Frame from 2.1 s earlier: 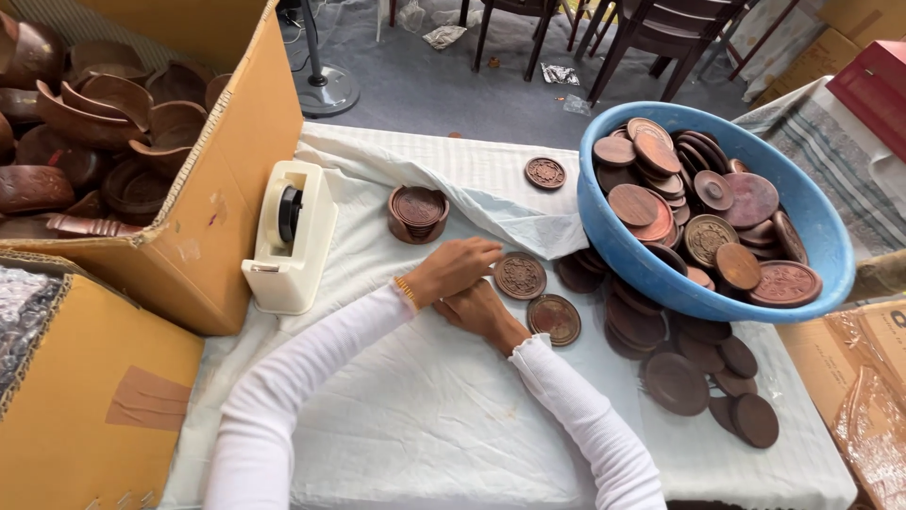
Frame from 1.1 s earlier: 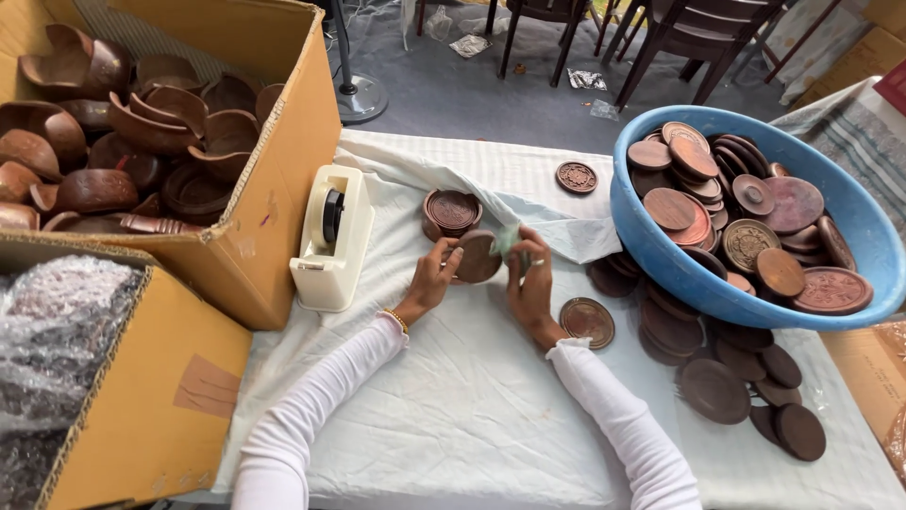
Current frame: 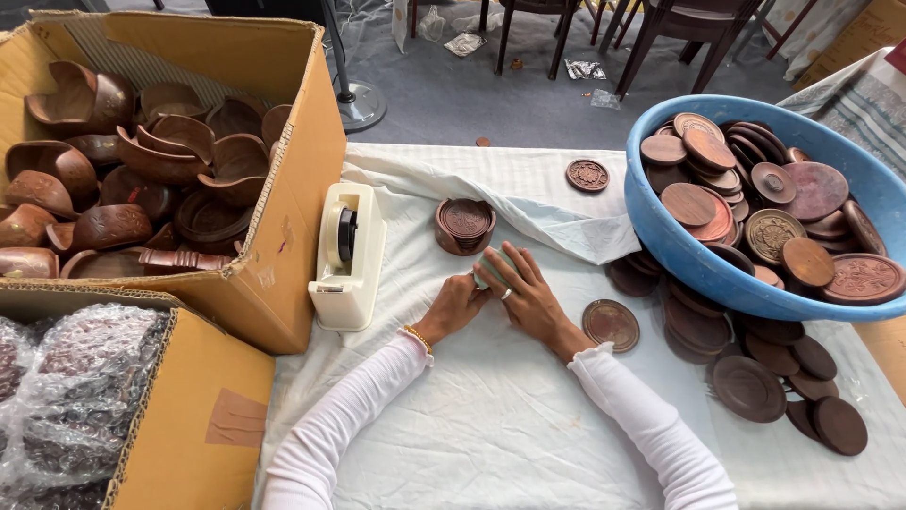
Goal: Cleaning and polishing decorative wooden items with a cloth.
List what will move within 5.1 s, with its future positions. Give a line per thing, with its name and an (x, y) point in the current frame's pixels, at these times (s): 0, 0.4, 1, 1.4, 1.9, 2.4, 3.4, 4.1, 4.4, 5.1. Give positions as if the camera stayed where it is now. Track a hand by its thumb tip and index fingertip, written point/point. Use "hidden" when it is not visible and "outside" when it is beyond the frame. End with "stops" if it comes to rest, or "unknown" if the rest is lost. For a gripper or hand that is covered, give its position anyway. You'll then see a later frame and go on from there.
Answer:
small green cloth: (484, 273) (517, 251) (518, 261) (488, 278) (478, 286) (514, 264) (494, 274) (486, 283) (509, 263) (476, 285)
left hand: (493, 291)/(491, 273) (498, 292)/(498, 259) (497, 294)/(496, 269) (490, 295)/(490, 282) (490, 295)/(486, 284) (498, 292)/(498, 270) (496, 291)/(488, 281) (489, 297)/(486, 287) (495, 287)/(497, 267) (464, 257)/(476, 249)
right hand: (505, 291)/(477, 267) (522, 264)/(517, 235) (524, 264)/(516, 248) (502, 286)/(487, 261) (499, 292)/(474, 269) (518, 268)/(515, 246) (499, 281)/(494, 256) (497, 292)/(483, 269) (512, 268)/(507, 244) (497, 309)/(471, 294)

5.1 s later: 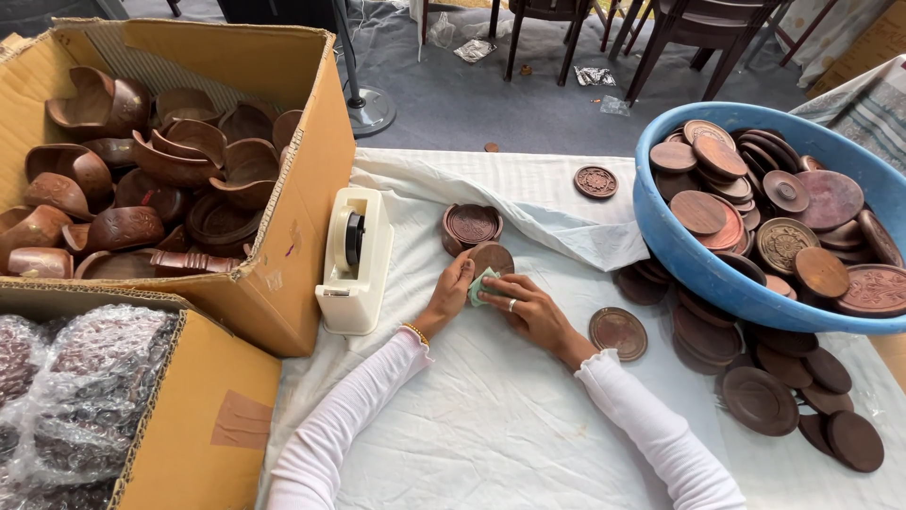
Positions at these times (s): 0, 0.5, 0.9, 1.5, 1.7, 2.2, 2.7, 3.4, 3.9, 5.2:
small green cloth: (483, 286) (482, 284) (499, 259) (496, 253) (485, 277) (488, 281) (484, 288) (502, 270) (511, 271) (510, 264)
left hand: (472, 258)/(483, 250) (469, 258)/(481, 251) (478, 262)/(491, 252) (500, 304)/(498, 258) (496, 302)/(494, 253) (505, 313)/(494, 245) (501, 310)/(499, 252) (498, 300)/(502, 257) stops
right hand: (505, 310)/(478, 295) (500, 310)/(481, 286) (509, 285)/(502, 255) (508, 286)/(494, 252) (503, 306)/(481, 277) (507, 305)/(488, 284) (502, 306)/(487, 280) (511, 284)/(502, 255) (517, 279)/(514, 246) (516, 282)/(514, 257)

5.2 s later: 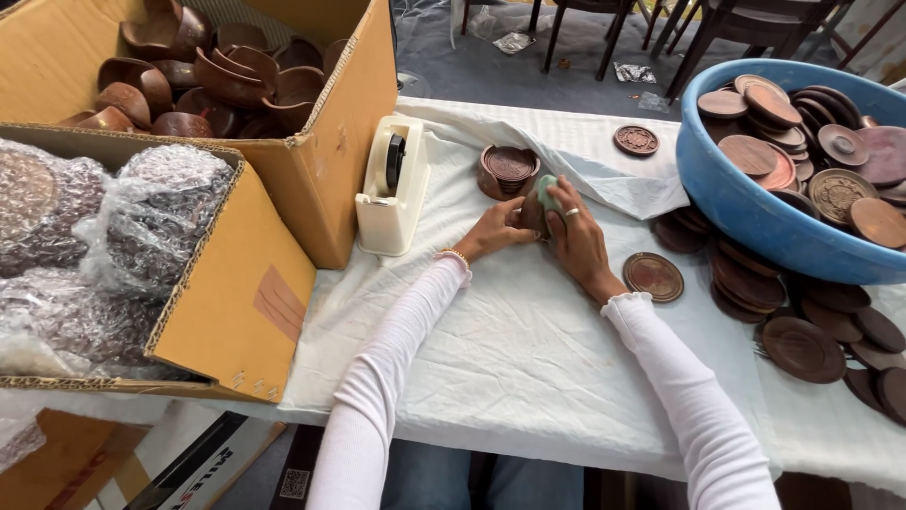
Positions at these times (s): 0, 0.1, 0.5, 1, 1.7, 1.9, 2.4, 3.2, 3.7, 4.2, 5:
round carved wooden coaster: (535, 208) (536, 208) (529, 215) (523, 204) (529, 196) (527, 204) (536, 217) (534, 220) (539, 217) (538, 217) (521, 222)
small green cloth: (548, 193) (555, 193) (538, 196) (535, 200) (524, 212) (540, 199) (549, 191) (538, 200) (554, 198) (559, 203) (534, 220)
left hand: (535, 236)/(540, 203) (536, 233)/(538, 198) (536, 249)/(539, 199) (528, 233)/(535, 193) (515, 195)/(529, 197) (516, 194)/(531, 196) (540, 243)/(547, 204) (538, 240)/(542, 213) (542, 234)/(539, 214) (543, 230)/(542, 207) (516, 196)/(528, 197)
right hand: (552, 213)/(553, 185) (554, 214)/(560, 179) (546, 219)/(542, 183) (545, 218)/(542, 182) (530, 236)/(521, 198) (547, 216)/(546, 181) (560, 212)/(555, 176) (546, 218)/(536, 189) (560, 213)/(560, 184) (564, 211)/(563, 183) (538, 231)/(534, 207)

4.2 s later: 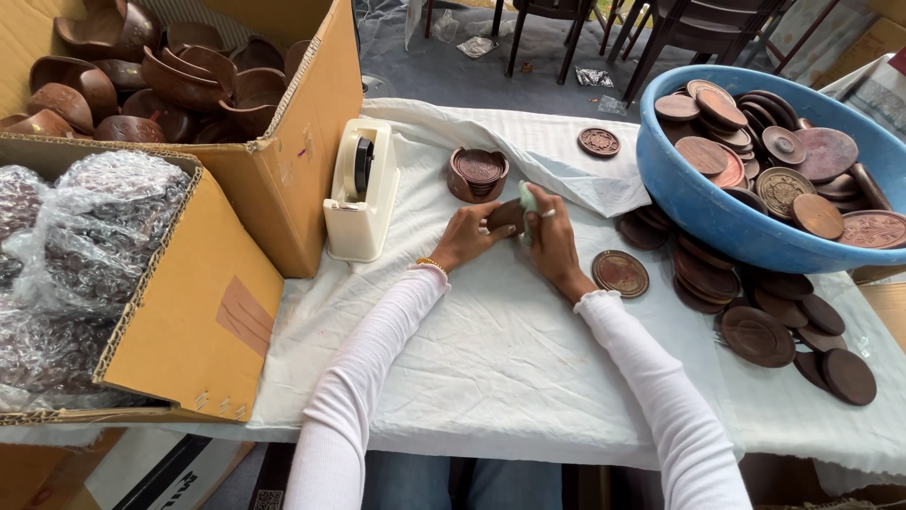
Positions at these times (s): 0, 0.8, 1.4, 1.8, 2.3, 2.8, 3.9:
small green cloth: (527, 203) (503, 219) (509, 208) (517, 206) (501, 222) (502, 212) (527, 205)
left hand: (513, 229)/(511, 206) (484, 196)/(497, 197) (488, 204)/(493, 186) (493, 211)/(501, 193) (488, 203)/(493, 186) (509, 240)/(510, 192) (512, 238)/(514, 191)
right hand: (532, 210)/(530, 182) (507, 231)/(503, 207) (515, 225)/(510, 208) (521, 223)/(517, 205) (504, 240)/(498, 228) (512, 223)/(508, 210) (531, 212)/(529, 196)

